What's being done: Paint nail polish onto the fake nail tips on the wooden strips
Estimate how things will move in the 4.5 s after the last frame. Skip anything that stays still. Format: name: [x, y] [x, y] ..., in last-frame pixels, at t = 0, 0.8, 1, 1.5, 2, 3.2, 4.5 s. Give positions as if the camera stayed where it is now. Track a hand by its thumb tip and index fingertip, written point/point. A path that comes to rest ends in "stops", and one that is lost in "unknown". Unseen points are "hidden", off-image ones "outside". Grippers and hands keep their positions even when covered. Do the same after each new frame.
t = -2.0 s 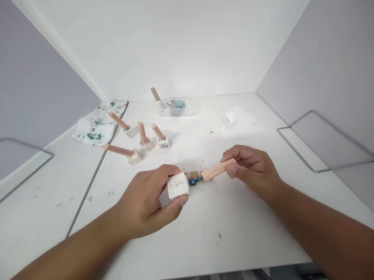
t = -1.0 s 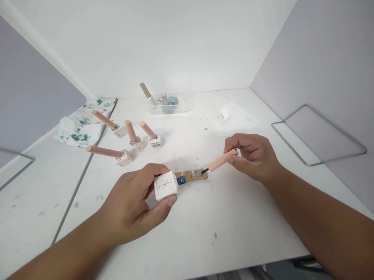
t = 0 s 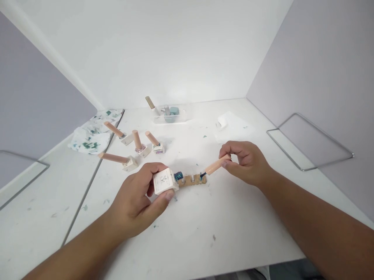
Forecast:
white square bottle of teal nail polish: [165, 181] [165, 184] [166, 184] [169, 184] [172, 187] [168, 181] [167, 182]
peach nail polish cap with brush: [217, 165] [220, 160] [213, 160] [209, 165] [206, 174] [214, 166] [216, 170]
left hand: [166, 189]/[165, 175] [165, 190]/[166, 176] [168, 190]/[168, 177] [170, 191]/[170, 180] [174, 196]/[176, 181] [168, 188]/[171, 177] [168, 190]/[169, 175]
right hand: [223, 161]/[225, 163] [224, 156]/[225, 158] [220, 156]/[219, 157] [216, 163]/[212, 164] [214, 176]/[209, 170] [219, 161]/[222, 166] [221, 165]/[226, 171]

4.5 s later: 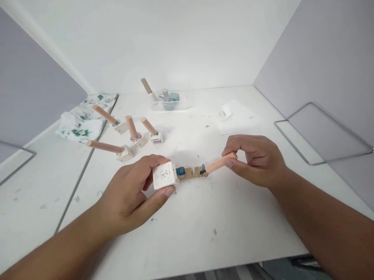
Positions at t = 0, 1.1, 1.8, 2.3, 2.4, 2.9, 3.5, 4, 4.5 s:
peach nail polish cap with brush: [220, 163] [219, 162] [219, 162] [222, 150] [223, 152] [221, 149] [222, 150] [219, 152] [221, 154]
right hand: [226, 158]/[233, 164] [222, 159]/[231, 164] [225, 156]/[231, 162] [228, 146]/[232, 151] [228, 146]/[231, 152] [227, 145]/[230, 151] [226, 145]/[230, 151] [224, 146]/[230, 153] [225, 147]/[227, 152]

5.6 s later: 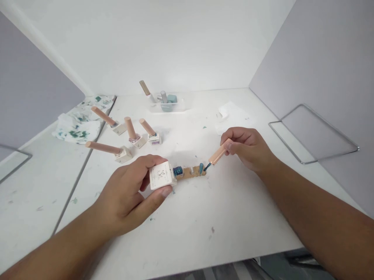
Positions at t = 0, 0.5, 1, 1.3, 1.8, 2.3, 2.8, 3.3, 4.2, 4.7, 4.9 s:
white square bottle of teal nail polish: [162, 175] [161, 175] [161, 175] [161, 174] [161, 175] [161, 176] [162, 175] [161, 175] [160, 175] [148, 161] [144, 157]
peach nail polish cap with brush: [220, 152] [218, 153] [218, 153] [217, 149] [217, 147] [217, 145] [216, 148] [216, 145] [216, 147] [216, 146] [199, 146]
left hand: [163, 184]/[164, 166] [163, 183]/[164, 167] [164, 184]/[164, 166] [163, 184]/[164, 166] [163, 183]/[165, 167] [162, 183]/[164, 167] [163, 183]/[165, 167] [162, 184]/[164, 167] [161, 181]/[163, 167] [149, 168]/[152, 154] [148, 163]/[146, 149]
right hand: [223, 144]/[224, 149] [221, 145]/[223, 150] [221, 145]/[223, 150] [220, 143]/[222, 148] [221, 141]/[223, 146] [222, 138]/[223, 143] [221, 140]/[222, 145] [221, 138]/[223, 144] [220, 142]/[224, 147] [218, 142]/[221, 143] [198, 135]/[205, 143]

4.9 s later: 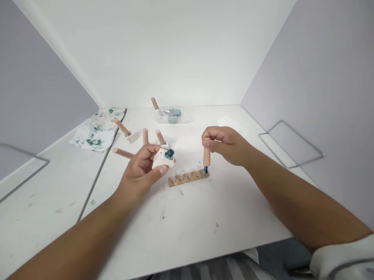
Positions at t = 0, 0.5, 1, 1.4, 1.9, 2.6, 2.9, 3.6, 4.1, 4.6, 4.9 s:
right hand: [206, 144]/[211, 150] [199, 149]/[205, 152] [201, 146]/[207, 150] [200, 151]/[207, 154] [200, 150]/[209, 153] [200, 148]/[207, 152] [205, 139]/[210, 144] [207, 141]/[210, 145] [207, 140]/[209, 144] [207, 140]/[208, 145] [206, 147]/[208, 152]

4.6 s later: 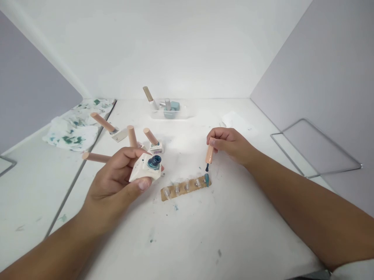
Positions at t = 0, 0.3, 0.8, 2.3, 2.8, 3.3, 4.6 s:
peach nail polish cap with brush: [210, 151] [209, 163] [211, 159] [214, 155] [211, 153] [212, 168] [210, 158]
right hand: [209, 142]/[211, 147] [207, 152]/[210, 157] [209, 149]/[211, 154] [214, 145]/[215, 150] [211, 144]/[212, 148] [210, 156]/[209, 161] [209, 148]/[210, 152]

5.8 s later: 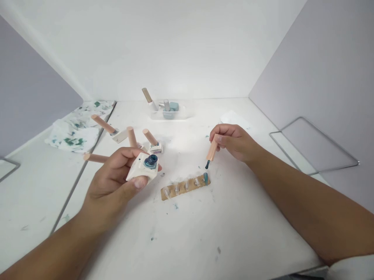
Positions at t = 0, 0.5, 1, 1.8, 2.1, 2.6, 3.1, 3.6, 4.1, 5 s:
white square bottle of teal nail polish: [143, 167] [144, 175] [147, 175] [155, 181] [151, 178] [149, 174] [149, 175] stops
peach nail polish cap with brush: [213, 148] [204, 154] [199, 157] [190, 172] [198, 163] [205, 160] [207, 164] [204, 160] [207, 161] [207, 156]
left hand: [144, 176]/[145, 157] [148, 180]/[153, 169] [150, 182]/[154, 170] [160, 191]/[161, 179] [157, 184]/[161, 175] [152, 180]/[156, 169] [152, 179]/[156, 168] [152, 179]/[157, 167] [151, 179]/[156, 167] [149, 181]/[154, 165]
right hand: [213, 138]/[212, 143] [217, 154]/[211, 147] [212, 157]/[206, 151] [202, 172]/[195, 167] [209, 158]/[203, 158] [211, 148]/[211, 157] [207, 152]/[220, 160] [203, 148]/[218, 158] [205, 147]/[220, 158] [207, 142]/[220, 154]

